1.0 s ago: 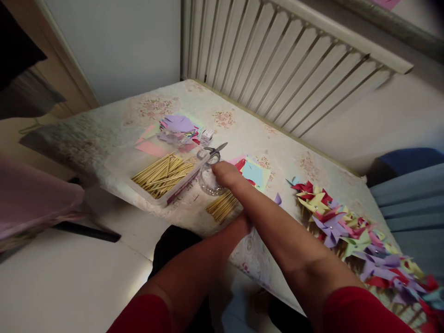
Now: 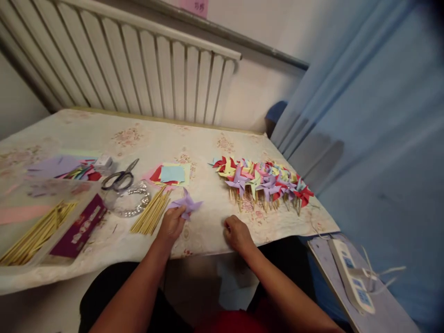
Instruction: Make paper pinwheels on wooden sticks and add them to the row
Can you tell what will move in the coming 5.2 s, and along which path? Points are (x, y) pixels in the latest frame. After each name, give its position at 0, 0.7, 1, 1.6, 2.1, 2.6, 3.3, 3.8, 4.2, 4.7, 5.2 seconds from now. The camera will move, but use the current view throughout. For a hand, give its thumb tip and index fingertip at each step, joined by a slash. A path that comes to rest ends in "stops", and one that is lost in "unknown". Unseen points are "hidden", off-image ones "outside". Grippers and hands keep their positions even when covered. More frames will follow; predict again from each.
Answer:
purple paper pinwheel: (187, 204) (191, 212) stops
left hand: (188, 205)/(188, 208) (191, 214)/(190, 213) stops
right hand: (230, 229)/(225, 229) (229, 229)/(225, 228) (227, 227)/(224, 229) (226, 226)/(224, 229) (226, 227)/(225, 230) (227, 228)/(224, 228) (228, 228)/(224, 230) (228, 228)/(226, 232) (230, 230)/(226, 227) (228, 226)/(226, 229) (225, 220)/(224, 223)

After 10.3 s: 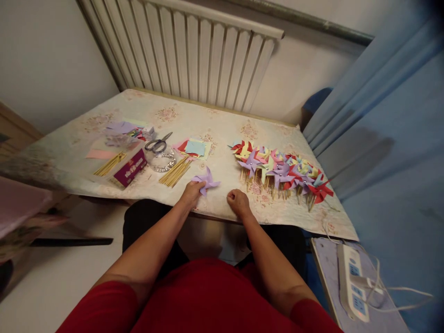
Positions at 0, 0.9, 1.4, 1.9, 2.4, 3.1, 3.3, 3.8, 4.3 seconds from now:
purple paper pinwheel: (206, 182) (214, 183) (220, 187) stops
left hand: (208, 182)/(207, 182) (215, 184)/(214, 185) (222, 188)/(219, 194) (225, 189)/(221, 194) (225, 190)/(222, 193) (222, 190)/(219, 197) (222, 190)/(218, 198) (219, 191)/(217, 198) (218, 192)/(216, 198)
right hand: (231, 197)/(229, 199) (239, 193)/(238, 194) (228, 191)/(227, 194) (226, 191)/(225, 195) stops

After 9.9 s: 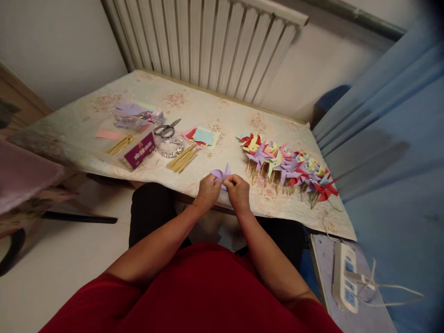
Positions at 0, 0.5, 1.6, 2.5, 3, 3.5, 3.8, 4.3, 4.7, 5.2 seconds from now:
purple paper pinwheel: (222, 177) (222, 177) (220, 178) (225, 181) (226, 182) (226, 184) (225, 184) (216, 180) (217, 171) (216, 163)
left hand: (219, 180)/(219, 184) (219, 181)/(219, 185) (219, 182)/(217, 186) (223, 184)/(220, 186) (225, 186)/(224, 186) (231, 188)/(226, 187) (226, 186)/(223, 185) (218, 179)/(213, 179) (219, 170)/(215, 170) (217, 163)/(215, 162)
right hand: (227, 180)/(225, 185) (226, 181)/(225, 186) (224, 182)/(226, 183) (225, 185)/(226, 185) (226, 186)/(226, 184) (226, 187)/(225, 186) (231, 185)/(230, 185) (236, 188)/(234, 190) (234, 187)/(233, 189) (233, 187)/(232, 188)

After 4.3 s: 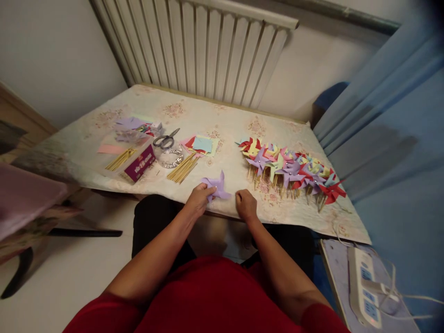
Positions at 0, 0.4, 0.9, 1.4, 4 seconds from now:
purple paper pinwheel: (217, 189) (217, 179) (216, 171) (215, 169) (208, 166)
left hand: (219, 188)/(214, 188) (219, 178)/(216, 178) (217, 171)/(216, 170) (215, 168)/(214, 169) (205, 167)/(212, 164)

